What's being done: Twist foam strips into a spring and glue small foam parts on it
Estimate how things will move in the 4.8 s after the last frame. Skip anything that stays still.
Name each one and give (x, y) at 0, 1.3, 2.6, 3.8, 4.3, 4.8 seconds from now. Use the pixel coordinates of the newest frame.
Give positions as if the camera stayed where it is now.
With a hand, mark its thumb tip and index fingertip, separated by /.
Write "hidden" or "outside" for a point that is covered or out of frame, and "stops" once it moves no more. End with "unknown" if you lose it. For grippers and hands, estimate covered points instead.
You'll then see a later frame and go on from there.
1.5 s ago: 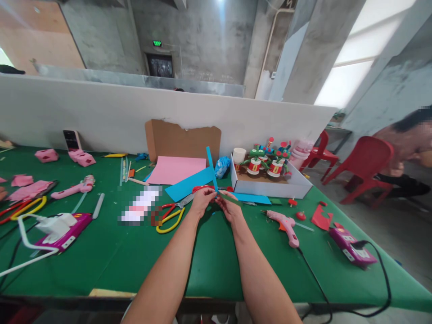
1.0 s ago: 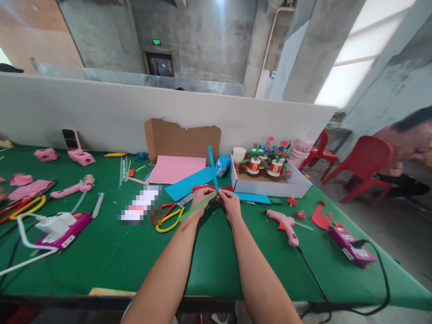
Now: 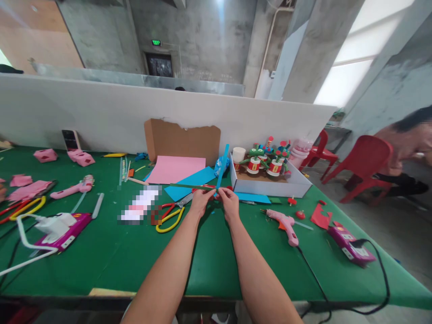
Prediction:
right hand: (218, 188)/(218, 189) (215, 191)/(216, 191) (214, 190)/(217, 193) (217, 189)/(219, 193) (216, 189)/(218, 194) (245, 182)/(243, 190)

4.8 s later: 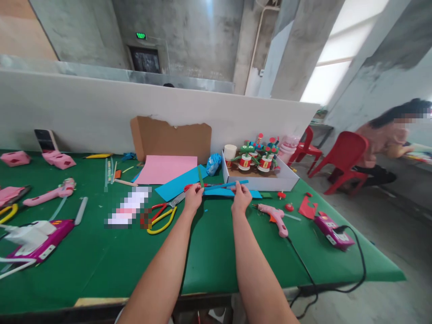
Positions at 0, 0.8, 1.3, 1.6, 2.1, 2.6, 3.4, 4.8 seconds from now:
blue and green interfolded foam strips: (204, 188) (208, 188) (208, 188) (209, 188) (210, 189) (214, 187) (210, 189) (209, 189)
left hand: (203, 188)/(202, 191) (210, 186)/(206, 189) (211, 186)/(208, 189) stops
right hand: (238, 179)/(235, 187) (208, 188)/(211, 191) (209, 187)/(212, 189) (209, 187)/(210, 187) (210, 187)/(211, 187) (213, 185)/(214, 186) (208, 188)/(210, 189) (210, 187)/(213, 190)

